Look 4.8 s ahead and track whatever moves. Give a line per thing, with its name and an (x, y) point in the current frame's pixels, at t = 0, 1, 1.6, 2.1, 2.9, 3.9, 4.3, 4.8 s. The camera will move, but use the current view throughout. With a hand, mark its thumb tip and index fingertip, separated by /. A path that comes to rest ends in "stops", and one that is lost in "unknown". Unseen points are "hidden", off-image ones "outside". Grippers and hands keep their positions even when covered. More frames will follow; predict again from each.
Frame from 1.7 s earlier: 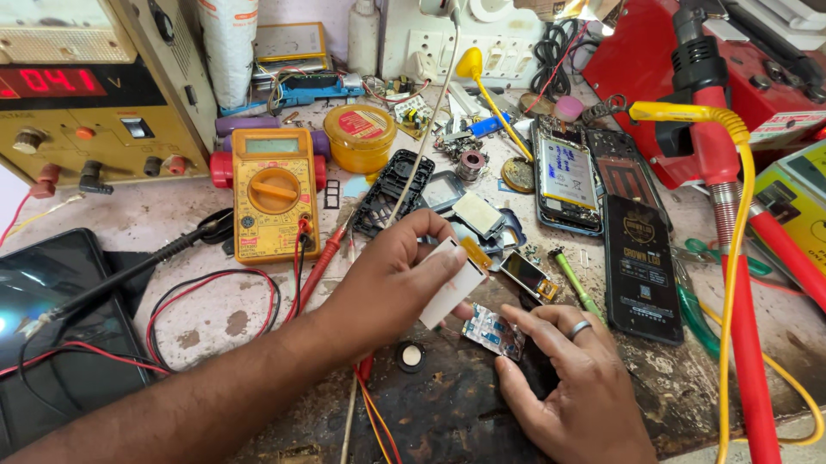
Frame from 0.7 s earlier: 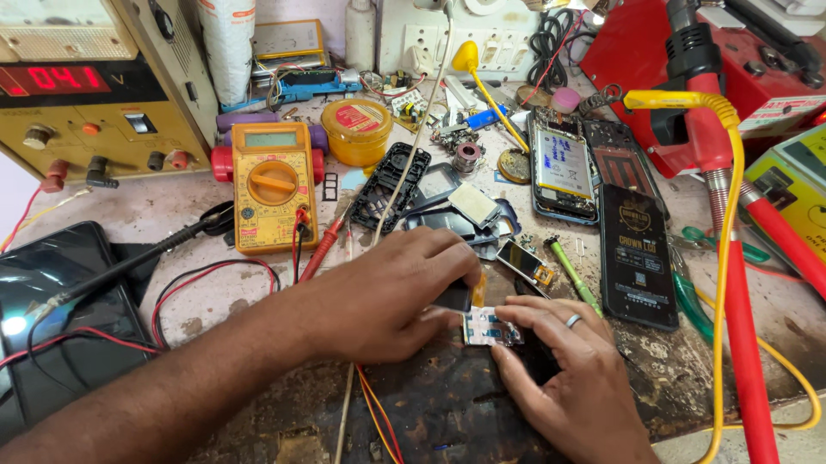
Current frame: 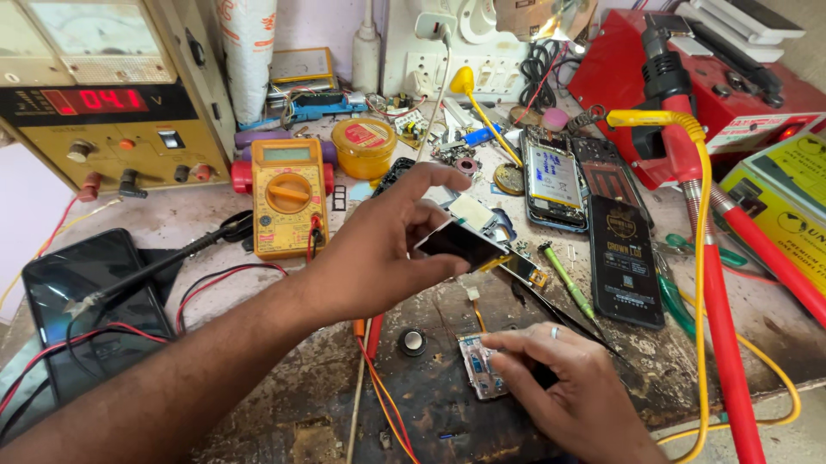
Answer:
small LCD screen with orange ribbon: (461, 246) (427, 263) (420, 285) (422, 295) (427, 322) (439, 337) (442, 328) (435, 327)
small phone circuit board: (484, 365) (437, 345) (437, 345) (437, 345) hidden hidden hidden hidden
yellow soldering iron: (627, 117) (652, 112) (642, 115) (590, 141) (603, 143) (609, 142) stops
left hand: (455, 269)/(465, 201) (439, 297)/(443, 258) (443, 323)/(445, 262) (442, 329)/(443, 271) (443, 358)/(446, 304) (445, 365)/(437, 341) (449, 361)/(439, 341) (446, 360)/(443, 339)
right hand: (499, 364)/(489, 339) (630, 113)/(649, 114) (625, 103)/(625, 110) (572, 141)/(579, 139) (591, 136)/(594, 137) (613, 139)/(613, 136) (618, 143)/(611, 138) (622, 142)/(614, 140)

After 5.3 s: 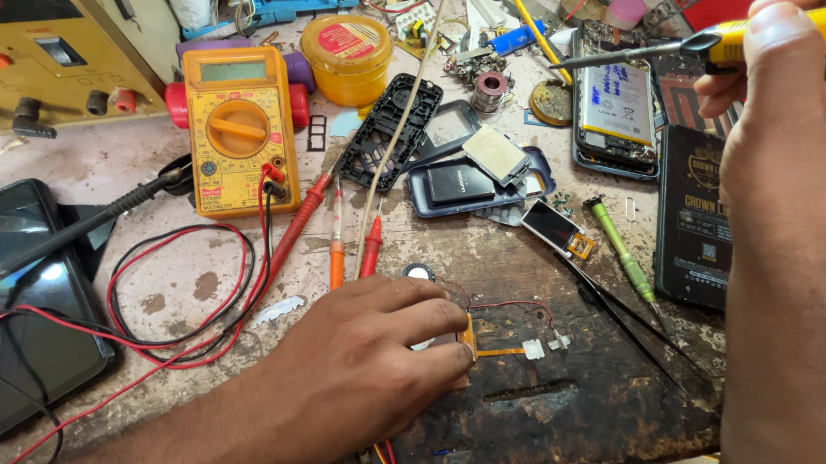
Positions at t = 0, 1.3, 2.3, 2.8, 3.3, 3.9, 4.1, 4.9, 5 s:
small LCD screen with orange ribbon: (441, 340) (418, 320) (415, 320) (414, 319) hidden hidden hidden hidden hidden
yellow soldering iron: (759, 40) outside (733, 53) outside (802, 146) (683, 264) (654, 266) (640, 265) (647, 267)
left hand: (449, 389)/(455, 362) (423, 369)/(422, 347) (427, 377)/(418, 356) (425, 376)/(411, 359) (432, 369)/(418, 355) stops
right hand: (776, 48)/(740, 53) (812, 21)/(812, 26) (708, 45)/(714, 44) (793, 127)/(759, 139) (801, 165)/(748, 179) (717, 264)/(702, 252) (681, 265)/(686, 248) (664, 263)/(681, 240) (666, 263)/(671, 242)

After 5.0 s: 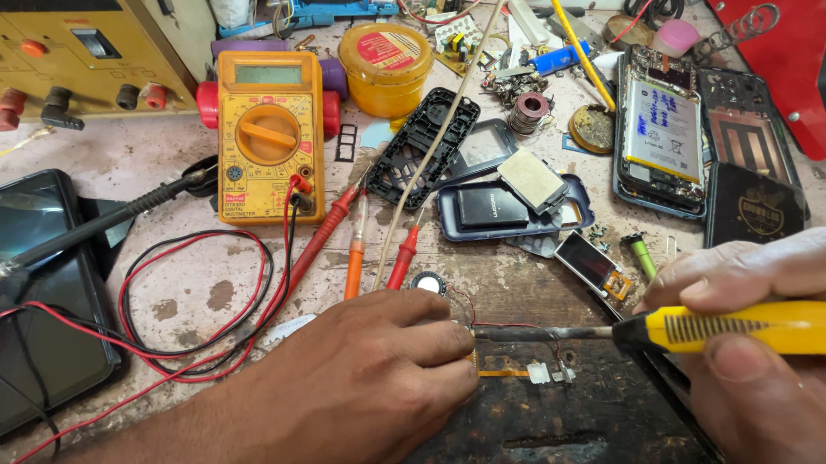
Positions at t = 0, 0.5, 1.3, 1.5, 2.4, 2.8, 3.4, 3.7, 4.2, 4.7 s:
yellow soldering iron: (697, 329) (686, 335) (692, 337) (691, 338) (688, 341) (679, 345) (672, 344) (672, 341) (678, 343) (690, 337)
right hand: (722, 330)/(724, 303) (718, 339)/(706, 301) (706, 335)/(702, 307) (713, 346)/(705, 312) (702, 340)/(695, 309) (693, 347)/(689, 324) (688, 347)/(680, 305) (686, 336)/(680, 305) (692, 340)/(686, 302) (736, 334)/(716, 298)

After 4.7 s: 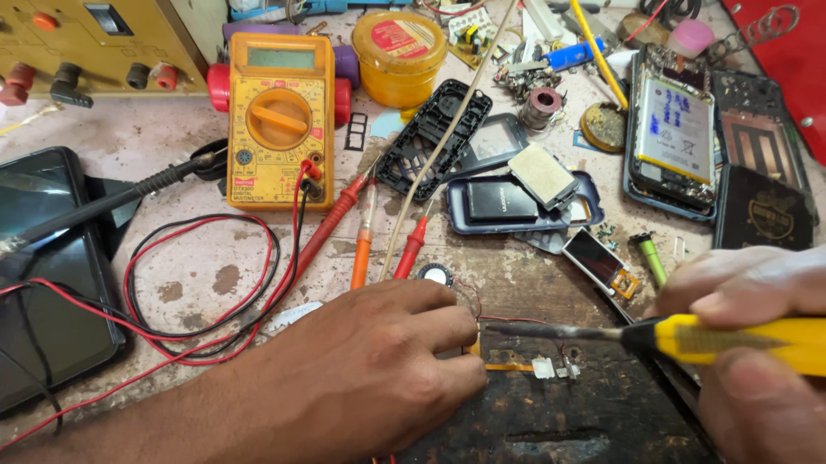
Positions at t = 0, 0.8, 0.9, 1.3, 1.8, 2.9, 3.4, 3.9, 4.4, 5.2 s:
small LCD screen with orange ribbon: hidden hidden (406, 328) (417, 304) (415, 309) (407, 322) (414, 322) (413, 322) (413, 321) (409, 308)
yellow soldering iron: (706, 340) (750, 154) (755, 154) (782, 154) outside (589, 34) (613, 37) (616, 55) outside outside
small maroon solder wire spool: (539, 107) (539, 107) (539, 107) (539, 107) (539, 107) (552, 115) (557, 129) (548, 133) stops
left hand: (444, 408)/(437, 389) (471, 363)/(480, 342) (468, 334)/(475, 324) (449, 305)/(472, 290) (451, 309)/(472, 292) (443, 332)/(458, 318) (450, 335)/(465, 316) (447, 335)/(463, 315) (444, 331)/(460, 321) (446, 315)/(471, 284)
right hand: (755, 339)/(734, 303) (721, 149)/(742, 125) (728, 147)/(756, 123) (769, 142)/(779, 124) (757, 128)/(777, 91) (540, 131)/(556, 56) (566, 134)/(577, 41) (566, 134)/(585, 58) outside outside

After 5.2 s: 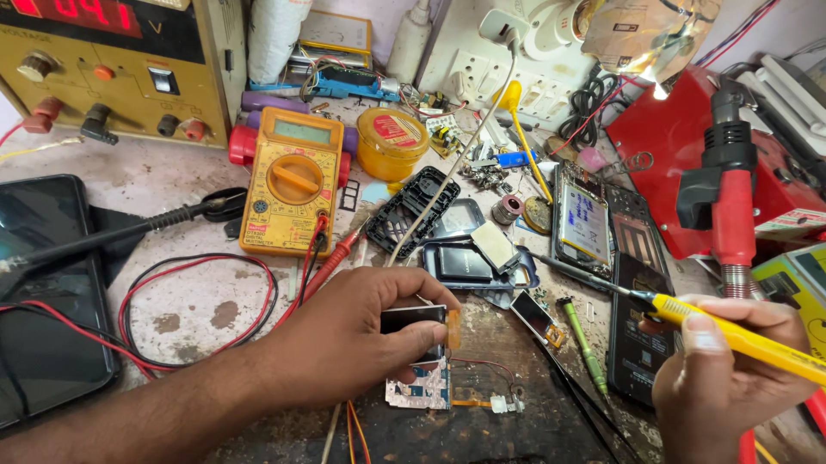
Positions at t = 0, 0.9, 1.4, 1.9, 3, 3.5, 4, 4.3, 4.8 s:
small LCD screen with orange ribbon: (414, 330) (414, 330) (408, 330) (402, 320) stops
yellow soldering iron: (690, 317) (665, 307) (723, 325) (662, 373) (642, 371) (636, 377) (633, 377) (633, 379) (636, 385)
left hand: (447, 333)/(460, 314) (440, 331)/(451, 323) (439, 319)/(445, 320) (423, 317)/(422, 312) stops
right hand: (701, 316)/(709, 324) (669, 303)/(685, 307) (714, 329)/(701, 326) (701, 394)/(680, 366) (672, 367)/(661, 363) (674, 376)/(670, 363) (681, 373)/(672, 372) (671, 376)/(665, 362) (675, 394)/(672, 369)

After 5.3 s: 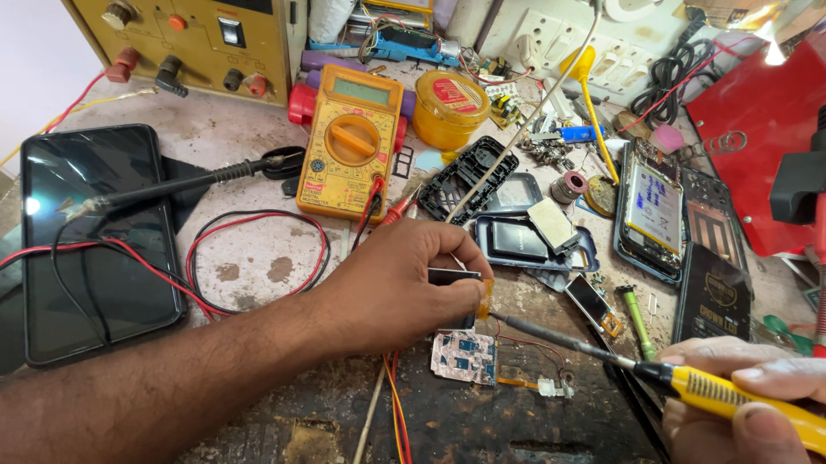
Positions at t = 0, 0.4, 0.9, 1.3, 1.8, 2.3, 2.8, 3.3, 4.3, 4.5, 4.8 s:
yellow soldering iron: (709, 391) (780, 303) (725, 232) (763, 291) (743, 290) (773, 357) (723, 359) (718, 358) (713, 362) (716, 351) (715, 351)
left hand: (480, 292)/(475, 288) (477, 291)/(477, 285) (486, 285)/(484, 268) (480, 284)/(480, 269) (483, 283)/(479, 270) (474, 288)/(478, 266) (476, 292)/(475, 274) (473, 293)/(473, 279) stops
right hand: (759, 406)/(757, 378) (787, 320)/(780, 317) (709, 229)/(732, 218) (792, 288)/(800, 297) (767, 288)/(776, 300) (772, 351)/(770, 331) (772, 374)/(772, 349) (771, 369)/(771, 343) (759, 377)/(772, 348) (766, 369)/(771, 353) (765, 366)/(773, 349)

